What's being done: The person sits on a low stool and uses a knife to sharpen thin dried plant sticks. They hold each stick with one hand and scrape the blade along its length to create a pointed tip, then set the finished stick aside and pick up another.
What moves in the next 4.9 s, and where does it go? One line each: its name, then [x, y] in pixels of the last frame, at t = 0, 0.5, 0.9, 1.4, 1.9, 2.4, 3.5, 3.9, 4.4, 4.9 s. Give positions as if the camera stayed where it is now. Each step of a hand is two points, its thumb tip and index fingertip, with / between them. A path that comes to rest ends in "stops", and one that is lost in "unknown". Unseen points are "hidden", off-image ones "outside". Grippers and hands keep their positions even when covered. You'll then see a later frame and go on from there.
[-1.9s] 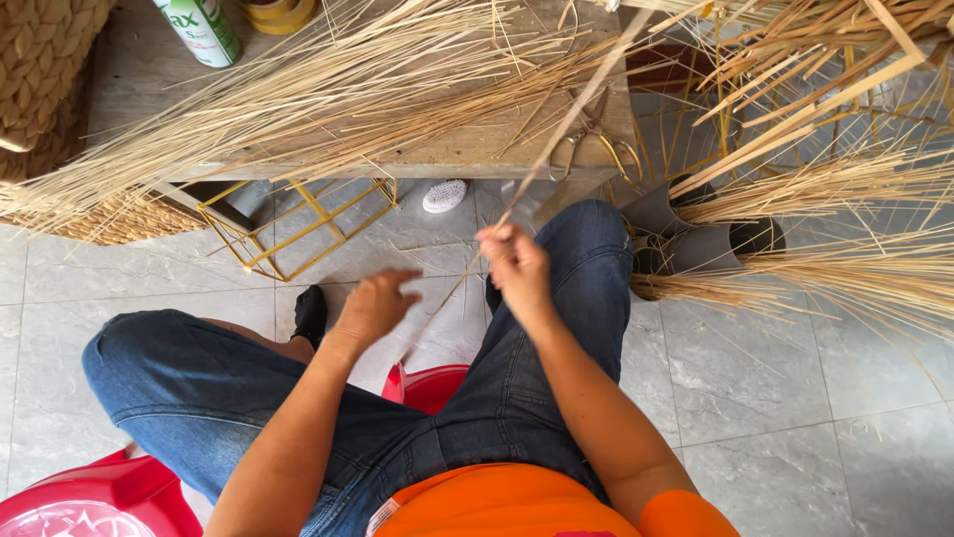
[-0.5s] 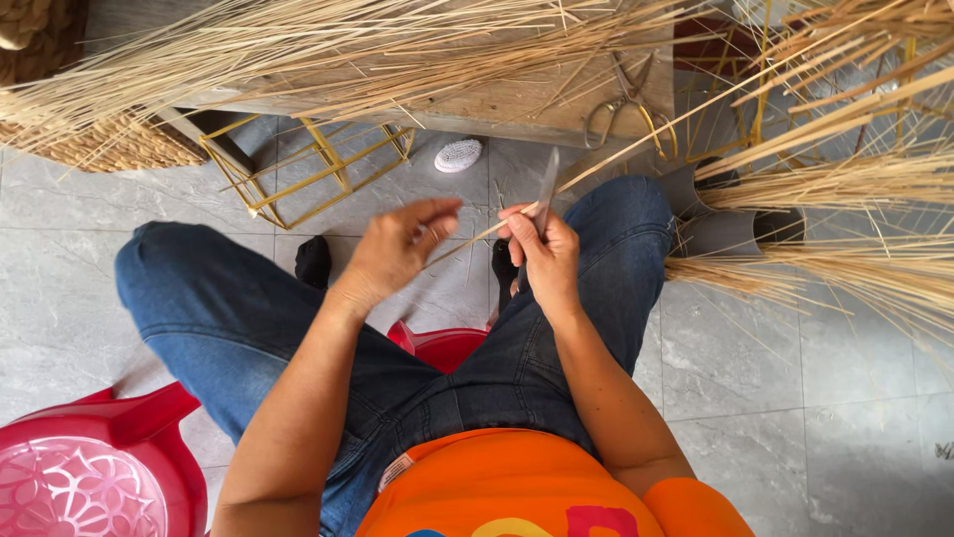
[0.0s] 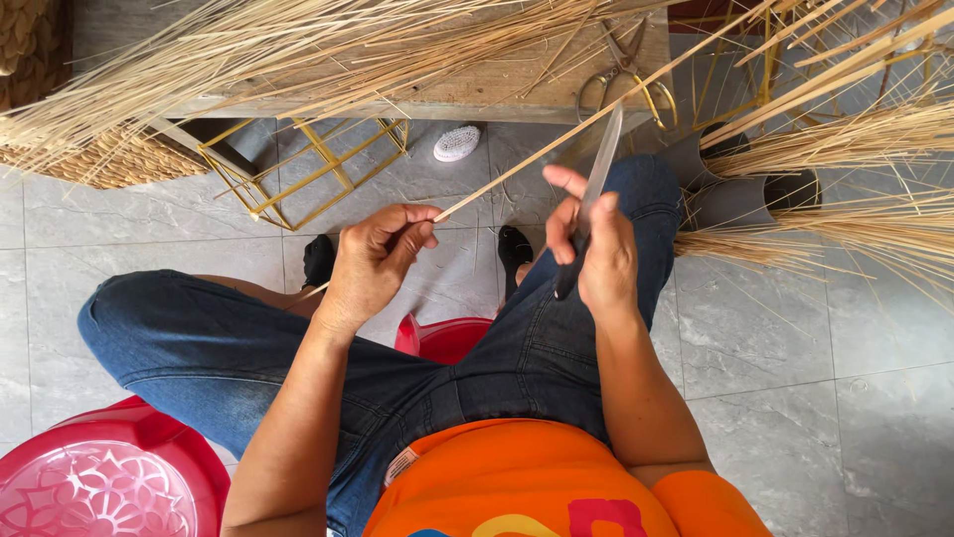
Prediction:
thin dried plant stick: [537, 155] [603, 201] [557, 215] [556, 234] [545, 242] [544, 237] [527, 245] [518, 253] [483, 242] [501, 216]
knife with dark handle: [587, 209] [557, 255] [492, 300] [492, 315] [504, 318] [488, 324] [491, 315] [513, 278] [583, 226] [515, 306]
left hand: [433, 230]/[440, 216] [486, 261]/[500, 237] [459, 282]/[463, 269] [461, 305]/[472, 276] [452, 323]/[457, 325] [456, 313]/[469, 305] [454, 337]/[455, 331] [425, 345]/[430, 338] [385, 336]/[393, 335] [426, 296]/[434, 295]
right hand: [601, 198]/[551, 177] [555, 267]/[544, 197] [483, 313]/[473, 253] [481, 330]/[473, 286] [506, 330]/[489, 271] [478, 339]/[464, 286] [500, 298]/[489, 294] [512, 285]/[499, 254] [578, 214]/[569, 181] [505, 293]/[489, 241]

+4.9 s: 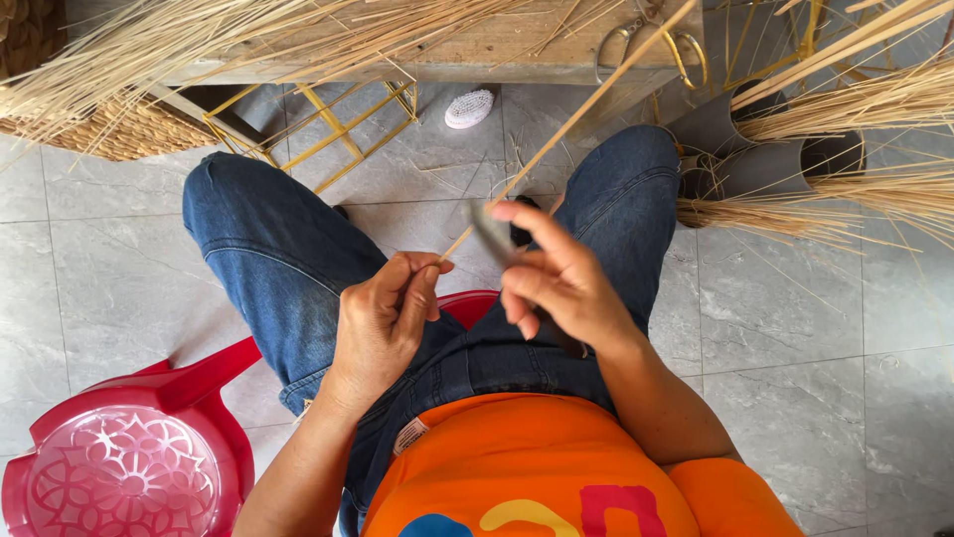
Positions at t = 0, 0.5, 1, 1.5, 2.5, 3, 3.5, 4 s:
thin dried plant stick: [510, 186] [540, 208] [555, 220] [528, 234] [502, 241] [493, 229] [442, 222] [497, 193]
knife with dark handle: [525, 280] [492, 300] [514, 289] [533, 260] [606, 201] [597, 187] [646, 179] [513, 298]
left hand: [433, 270]/[441, 269] [450, 296]/[449, 291] [442, 313]/[448, 310] [424, 327]/[424, 322] [381, 335]/[385, 328] [377, 332]/[382, 326] [353, 317]/[359, 310] [430, 271]/[436, 267]
right hand: [514, 267]/[498, 213] [481, 308]/[463, 278] [511, 287]/[493, 239] [517, 258]/[498, 250] [594, 172]/[578, 163] [587, 164]/[579, 143] [667, 136]/[654, 123] [503, 282]/[481, 230]

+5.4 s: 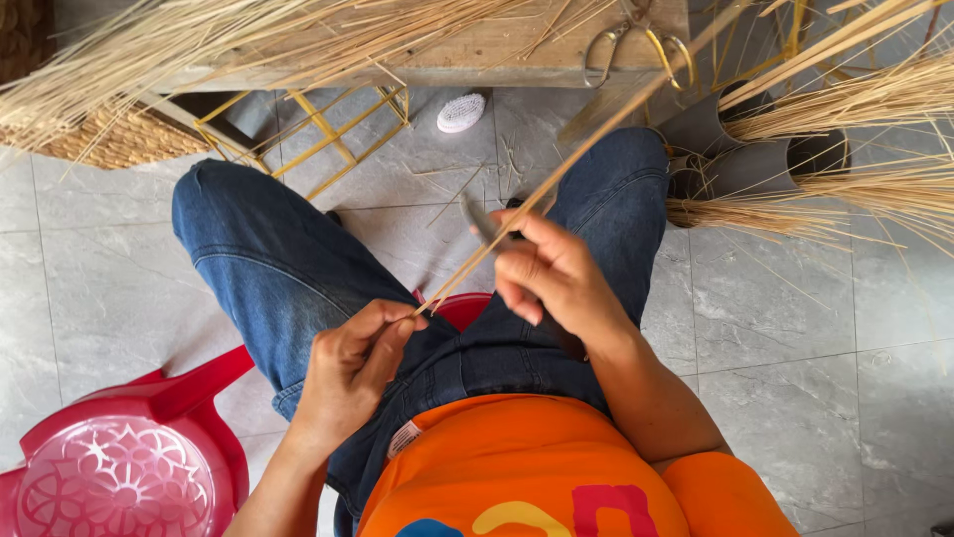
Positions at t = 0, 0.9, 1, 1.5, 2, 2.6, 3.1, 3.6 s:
thin dried plant stick: [510, 224] [486, 224] [470, 235] [412, 209] [423, 194] [416, 152] [429, 48] [424, 42]
knife with dark handle: [520, 268] [539, 229] [606, 198] [564, 234] [544, 280] [562, 246] [565, 167] [558, 193]
left hand: [405, 327]/[417, 326] [367, 329]/[377, 326] [355, 334]/[364, 332] [360, 291]/[372, 289] [384, 272]/[396, 270] [395, 222]/[412, 223] [395, 194]/[413, 196] [395, 195]/[413, 189]
right hand: [520, 243]/[499, 215] [548, 179]/[532, 154] [600, 129]/[584, 112] [557, 183]/[538, 168] [507, 288]/[506, 273] [521, 212]/[521, 216] [558, 100]/[544, 107] [554, 131]/[533, 133]

